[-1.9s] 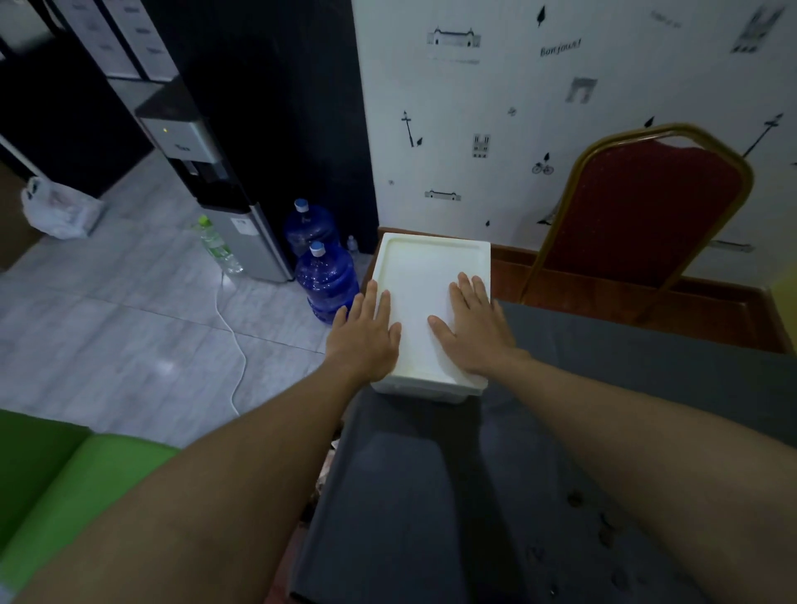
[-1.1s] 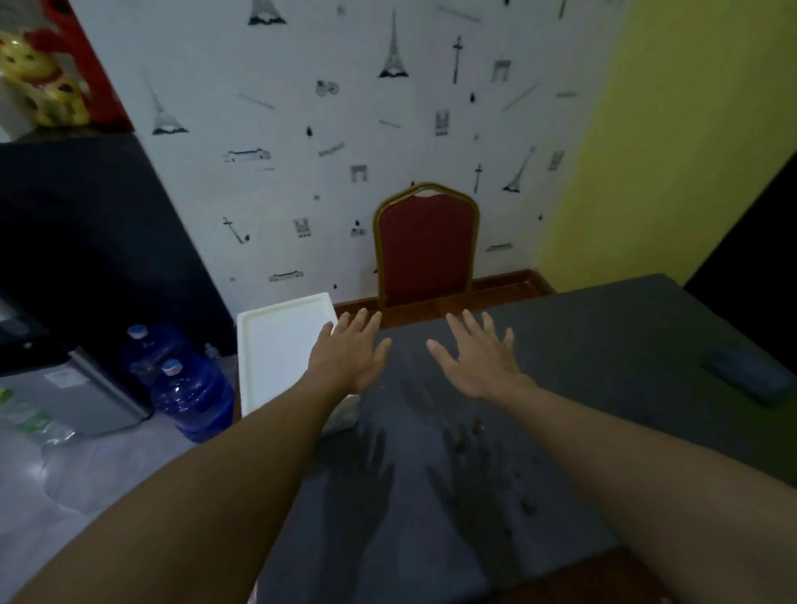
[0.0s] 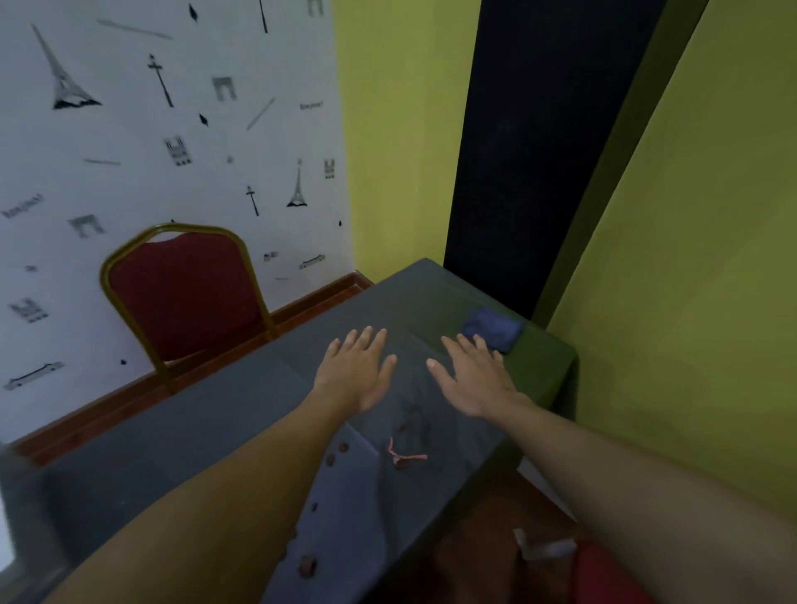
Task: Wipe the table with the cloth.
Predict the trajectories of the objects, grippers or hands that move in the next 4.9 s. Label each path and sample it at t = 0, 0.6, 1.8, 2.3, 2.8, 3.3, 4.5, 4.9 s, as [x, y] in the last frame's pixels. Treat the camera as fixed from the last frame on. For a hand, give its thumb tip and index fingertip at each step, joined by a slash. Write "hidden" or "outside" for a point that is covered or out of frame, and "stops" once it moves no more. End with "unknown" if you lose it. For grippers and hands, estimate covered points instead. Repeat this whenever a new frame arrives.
blue cloth: [493, 329] [493, 329] [490, 323] [465, 377] [470, 394] hidden hidden hidden
left hand: [393, 354]/[381, 325] [422, 309]/[414, 287] [435, 364]/[422, 346] [416, 369]/[416, 349] [385, 370]/[378, 351] [272, 410]/[254, 390] outside outside
right hand: [430, 358]/[446, 335] [457, 317]/[472, 302] [494, 344]/[485, 334] [460, 402]/[460, 392] [420, 365]/[422, 353] [319, 380]/[320, 353] outside outside

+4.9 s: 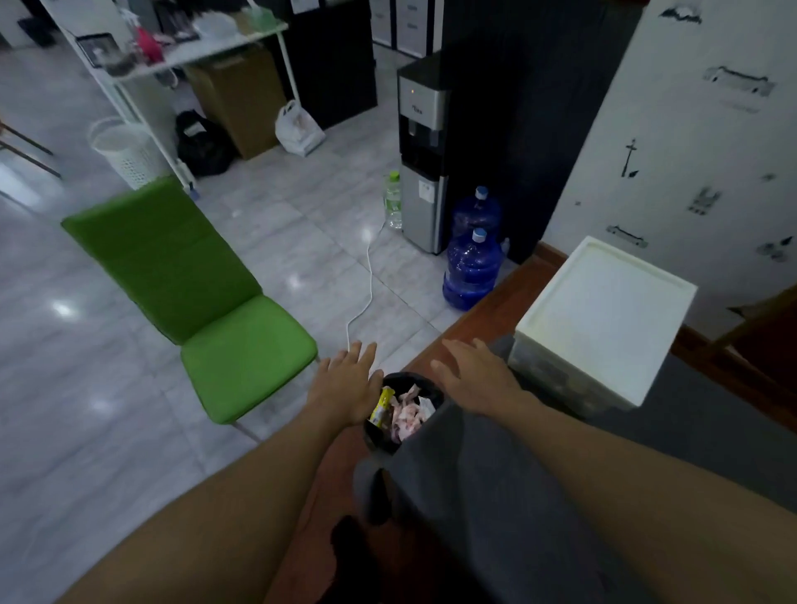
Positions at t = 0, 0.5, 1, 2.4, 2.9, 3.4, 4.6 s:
trash bin with black liner: [403, 413] [403, 413] [403, 413] [375, 389] [341, 340] [290, 338] [276, 529]
left hand: [380, 368]/[371, 339] [350, 336]/[350, 316] [362, 374]/[363, 364] [337, 400]/[341, 373] [296, 356]/[295, 324] [232, 368]/[232, 326] [201, 548]/[212, 464]
right hand: [436, 361]/[445, 341] [392, 338]/[409, 328] [404, 366]/[417, 365] [412, 413]/[411, 387] [390, 365]/[384, 332] [354, 361]/[348, 343] [345, 591]/[346, 554]

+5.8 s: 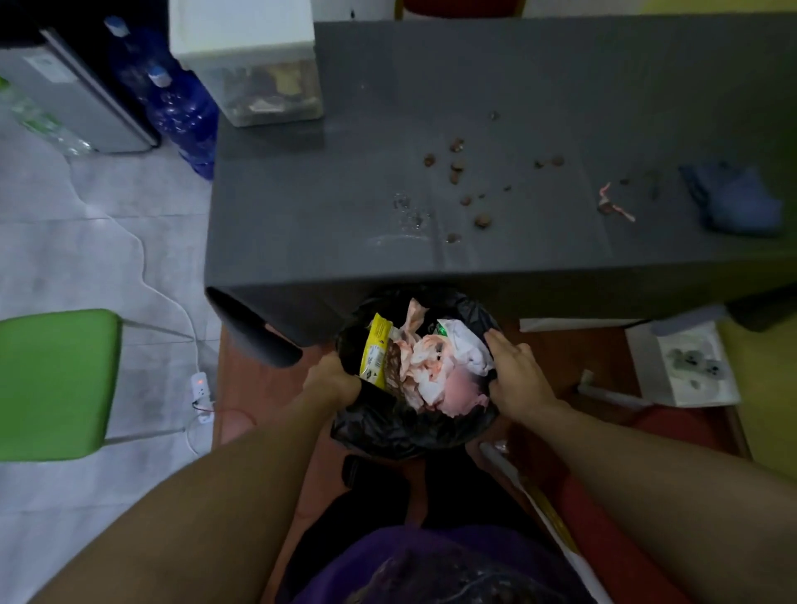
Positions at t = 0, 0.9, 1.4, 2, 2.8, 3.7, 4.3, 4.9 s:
blue cloth: [735, 199] [735, 199] [734, 190] [691, 178] [571, 172] [559, 131] [514, 90] [451, 161]
trash bin with black liner: [417, 371] [481, 330] [491, 326] [493, 318] [490, 326] [479, 319] [461, 326] [463, 320]
brown food scraps: [458, 174] [458, 174] [458, 174] [458, 174] [458, 174] [458, 174] [458, 174] [461, 199]
left hand: [361, 379]/[345, 362] [426, 337]/[423, 318] [427, 326]/[425, 309] [433, 318]/[432, 304] [427, 328]/[420, 318] [410, 315]/[410, 306] [394, 313]/[382, 317] [397, 311]/[392, 305]
right hand: [504, 376]/[488, 330] [658, 241]/[670, 222] [693, 209]/[717, 191] [684, 199]/[683, 197] [563, 194]/[559, 199] [551, 147]/[550, 152] [517, 107]/[512, 113] [472, 160]/[456, 164]

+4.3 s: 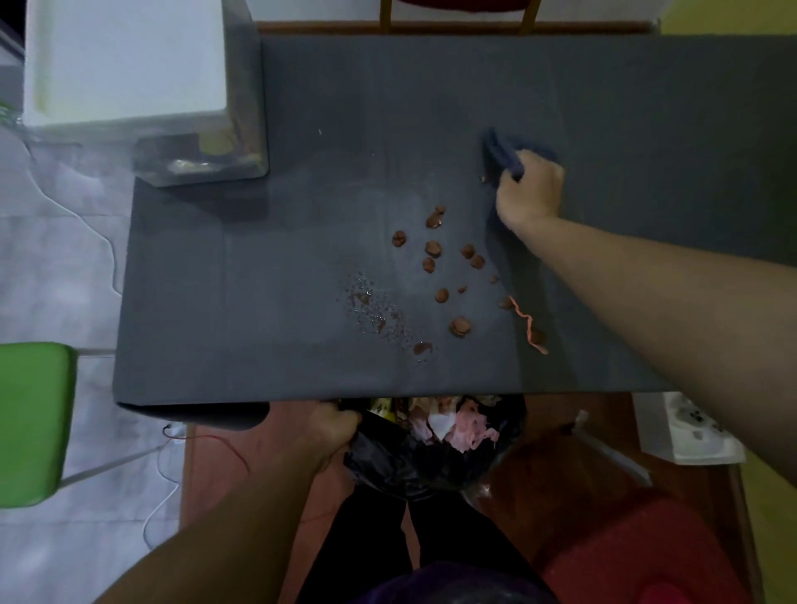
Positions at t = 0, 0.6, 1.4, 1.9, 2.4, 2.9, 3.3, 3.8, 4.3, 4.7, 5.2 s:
blue cloth: [513, 153] [423, 253] [470, 268] [537, 271] [473, 304] [461, 383] [496, 355] [461, 428] [466, 436] [471, 427] [523, 299]
trash bin with black liner: [433, 430] [434, 432] [443, 431] [447, 428] [451, 429] [451, 439] [455, 433] [455, 444] [458, 450] [456, 450] [462, 441]
brown food scraps: [440, 259] [438, 290] [456, 313] [461, 323] [442, 339] hidden hidden hidden hidden hidden hidden
left hand: [353, 414]/[342, 410] [354, 421]/[351, 404] [367, 431]/[371, 410] [376, 429]/[378, 410] [384, 430]/[386, 412] [385, 434]/[391, 414] [386, 433]/[392, 413] [389, 435]/[398, 418] [392, 450]/[403, 423] stops
right hand: [516, 172]/[510, 175] [452, 246]/[433, 248] [502, 288]/[470, 278] [553, 298]/[525, 283] [484, 332]/[462, 303] [479, 392]/[463, 399] [519, 344]/[499, 340] [483, 452]/[468, 443] [481, 436]/[481, 418] [473, 439]/[489, 420] [541, 325]/[539, 318]

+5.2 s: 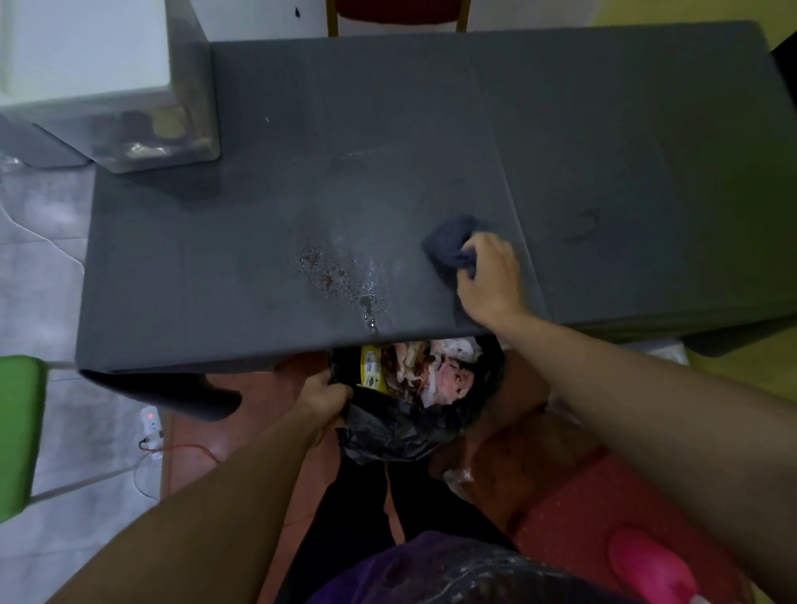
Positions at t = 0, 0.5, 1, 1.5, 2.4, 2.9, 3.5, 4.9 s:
blue cloth: [452, 245] [410, 388] [439, 237] [439, 210] [442, 223] stops
trash bin with black liner: [416, 390] [413, 390] [417, 387] [419, 388] [397, 428] [337, 462] [359, 453] [379, 423]
left hand: [350, 401]/[358, 377] [348, 397]/[357, 374] [348, 397]/[356, 375] [349, 399]/[359, 376] [326, 461]/[339, 437] [252, 505]/[264, 480] [280, 500]/[291, 470] [309, 457]/[319, 433]
right hand: [472, 269]/[468, 261] [431, 393]/[428, 381] [459, 232]/[460, 219] [412, 258]/[421, 216] [464, 418]/[456, 377] [431, 450]/[407, 399] [411, 394]/[422, 370] [410, 395]/[409, 396]

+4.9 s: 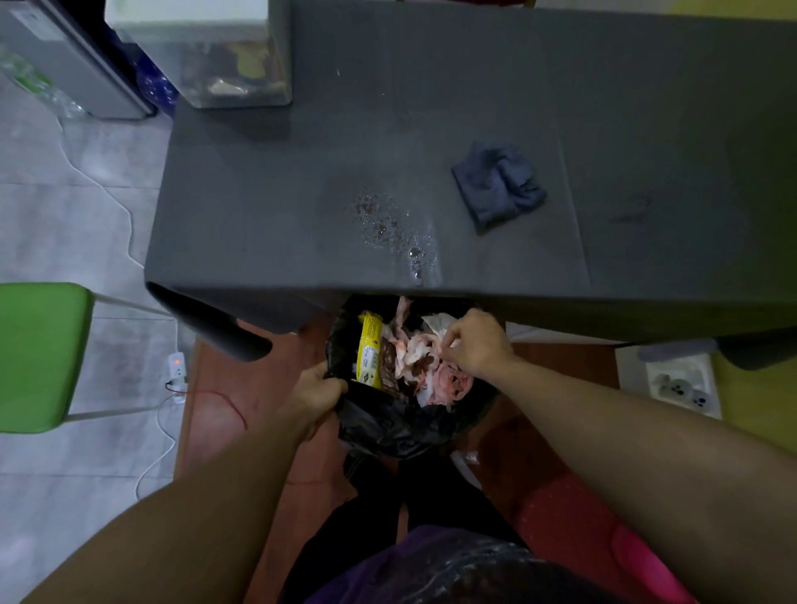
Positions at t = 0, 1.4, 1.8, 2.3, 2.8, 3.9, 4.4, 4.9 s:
trash bin with black liner: [412, 371] [202, 418] [90, 409] [11, 365] outside [61, 219] [126, 234] [199, 256]
left hand: [343, 393]/[356, 371] [105, 487]/[59, 429] outside outside outside outside [79, 279]/[61, 234] [179, 293]/[156, 260]
right hand: [444, 350]/[442, 351] [307, 379]/[275, 346] [199, 347]/[157, 321] [116, 292]/[78, 286] [98, 249]/[64, 237] [148, 196]/[127, 179] [191, 219]/[176, 196] [247, 246]/[232, 225]

